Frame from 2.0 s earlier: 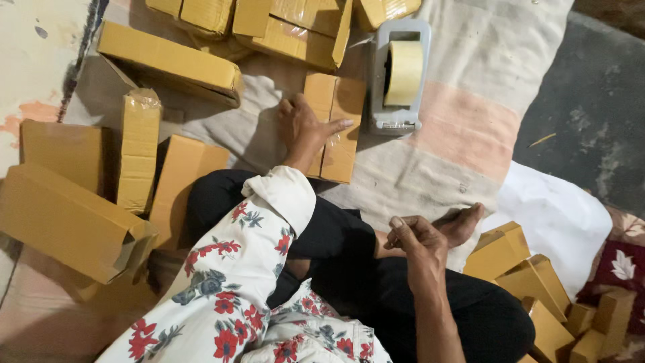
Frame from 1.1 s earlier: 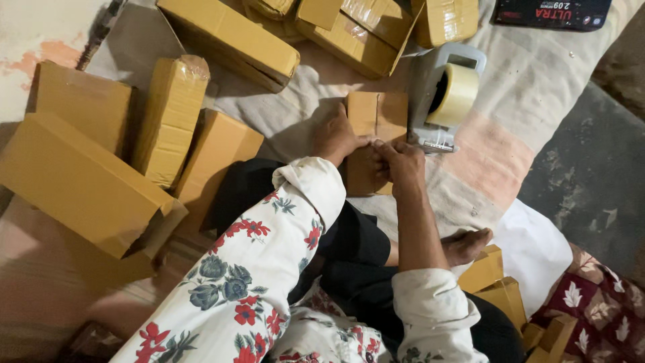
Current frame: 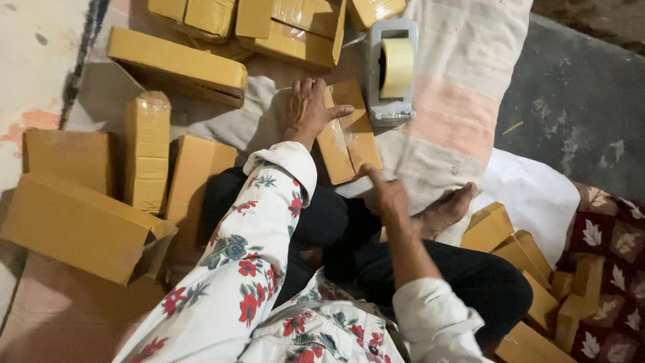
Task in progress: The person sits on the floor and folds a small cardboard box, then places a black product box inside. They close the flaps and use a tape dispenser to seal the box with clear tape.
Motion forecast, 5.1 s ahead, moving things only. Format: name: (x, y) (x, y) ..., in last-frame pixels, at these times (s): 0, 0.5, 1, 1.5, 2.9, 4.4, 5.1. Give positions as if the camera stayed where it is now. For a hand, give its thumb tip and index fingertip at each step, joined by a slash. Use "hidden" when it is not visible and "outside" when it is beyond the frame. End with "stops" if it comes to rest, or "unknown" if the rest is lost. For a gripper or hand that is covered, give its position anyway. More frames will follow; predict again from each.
small brown cardboard box: (346, 132) (382, 158) (383, 150) (380, 155) (378, 158) (381, 162) (373, 166)
left hand: (354, 113)/(321, 80) (369, 145)/(330, 137) (363, 127)/(336, 128) (370, 121)/(358, 114) (403, 140)/(389, 136) (374, 189)/(383, 139) (351, 195)/(367, 134)
right hand: (359, 177)/(377, 173) (372, 149)/(435, 143) (402, 138)/(436, 130) (368, 139)/(393, 125) (404, 140)/(412, 147) (373, 169)/(394, 137) (367, 167)/(382, 136)

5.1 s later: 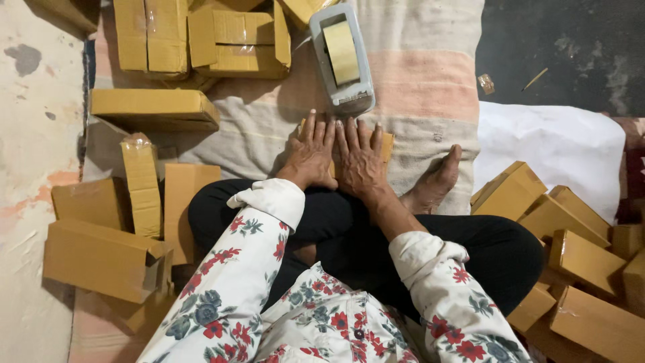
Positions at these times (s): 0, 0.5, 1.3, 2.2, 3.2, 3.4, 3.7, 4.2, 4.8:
left hand: (331, 184)/(330, 119) (348, 150)/(352, 117) (327, 165)/(337, 112) (322, 164)/(332, 110) (326, 165)/(328, 115) (329, 170)/(326, 114) (329, 169)/(327, 113) (326, 166)/(327, 116) (330, 167)/(329, 104)
right hand: (335, 153)/(340, 118) (350, 152)/(358, 119) (335, 153)/(344, 109) (324, 166)/(339, 112) (341, 151)/(334, 107) (337, 169)/(338, 114) (339, 170)/(338, 115) (338, 167)/(337, 115) (336, 171)/(356, 110)

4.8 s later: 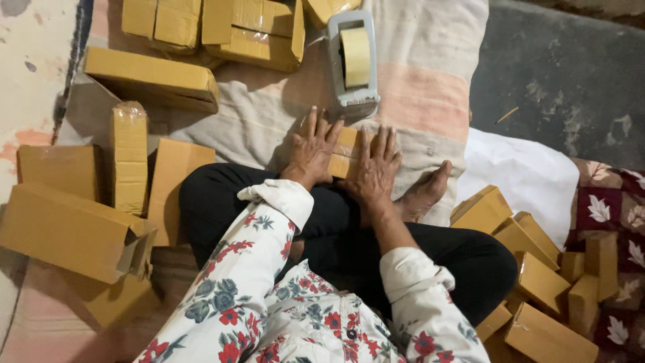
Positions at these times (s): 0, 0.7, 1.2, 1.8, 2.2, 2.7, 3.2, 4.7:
small brown cardboard box: (345, 153) (345, 143) (354, 152) (353, 155) (342, 161) (340, 167) (344, 160) (360, 150)
left hand: (329, 177)/(340, 117) (333, 158)/(346, 136) (331, 141)/(340, 131) (334, 120)/(316, 110) (329, 124)/(321, 121) (339, 129)/(328, 130) (329, 127)/(313, 118) (309, 141)/(309, 144)
right hand: (337, 182)/(366, 128) (360, 171)/(365, 145) (361, 163)/(378, 142) (376, 134)/(390, 131) (364, 133)/(372, 137) (347, 141)/(355, 141) (342, 183)/(367, 138) (311, 176)/(336, 138)

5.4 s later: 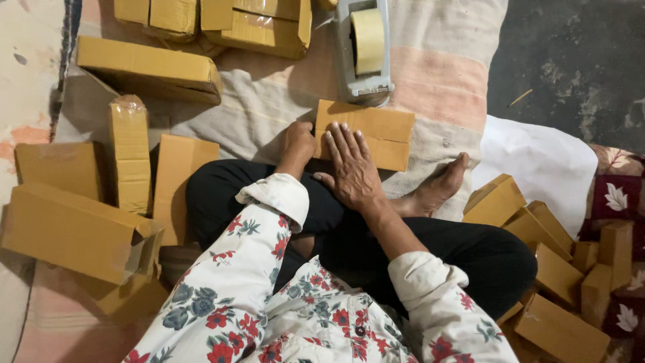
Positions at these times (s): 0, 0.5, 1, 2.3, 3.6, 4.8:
small brown cardboard box: (363, 136) (363, 137) (362, 136) (361, 142) (363, 143) (617, 198)
left hand: (313, 132)/(314, 131) (311, 126)/(312, 126) (330, 116)/(318, 95) (367, 124)/(340, 111) (365, 114)/(335, 96) (360, 179)/(354, 161)
right hand: (315, 175)/(331, 130) (299, 164)/(313, 112) (374, 135)/(405, 105) (380, 107)/(392, 112) (369, 119)/(393, 106) (624, 264)/(625, 238)

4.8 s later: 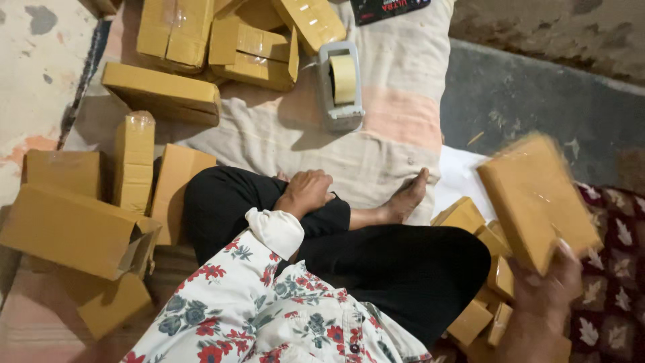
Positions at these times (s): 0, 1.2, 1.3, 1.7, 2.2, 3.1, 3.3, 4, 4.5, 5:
black ULTRA smartwatch box: (390, 8) (390, 8) (390, 8) (390, 8) (390, 8) (390, 8) (390, 8) (390, 8) (390, 8) (396, 32)
left hand: (335, 193)/(329, 178) (336, 203)/(323, 198) (336, 204)/(323, 199) (338, 199)/(326, 196) (337, 199)/(328, 198) (325, 160)/(326, 161) (324, 156)/(324, 157) (331, 155)/(328, 156) (326, 168)/(325, 170) (324, 170)/(322, 174)
right hand: (548, 256)/(547, 236) (499, 231)/(504, 227) (492, 226)/(497, 227) (485, 232)/(492, 236) (455, 205)/(467, 204) (404, 189)/(413, 189) (402, 182)/(409, 180) (388, 87)/(380, 91) (361, 11)/(357, 25) (392, 49)/(389, 64)

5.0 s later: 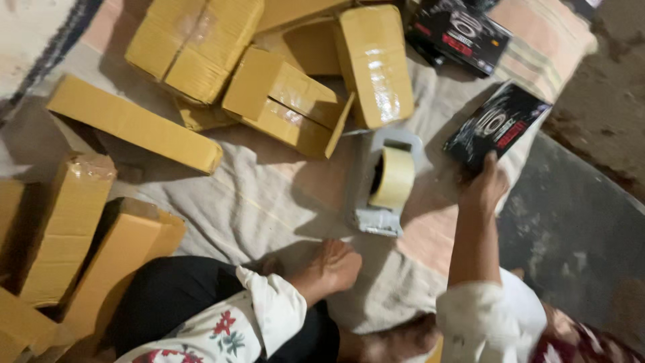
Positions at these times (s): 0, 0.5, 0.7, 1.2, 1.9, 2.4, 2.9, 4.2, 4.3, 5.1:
black ULTRA smartwatch box: (497, 127) (389, 315) (375, 313) (364, 288) (337, 309) (342, 299) (361, 315) (388, 326) (389, 321) (384, 329)
left hand: (349, 276)/(345, 276) (369, 246)/(358, 248) (360, 259)/(349, 255) (334, 242)/(326, 233) (323, 283)/(324, 263) (342, 291)/(334, 283) (351, 318)/(346, 309) (388, 334)/(383, 277) (384, 329)/(381, 276) (386, 321)/(384, 298)
right hand: (486, 153)/(472, 165) (409, 340)/(402, 327) (406, 342)/(397, 330) (411, 313)/(402, 301) (348, 361)/(363, 333) (349, 327)/(358, 301) (354, 326)/(370, 297) (373, 334)/(376, 293) (372, 333)/(376, 294) (373, 327)/(378, 302)

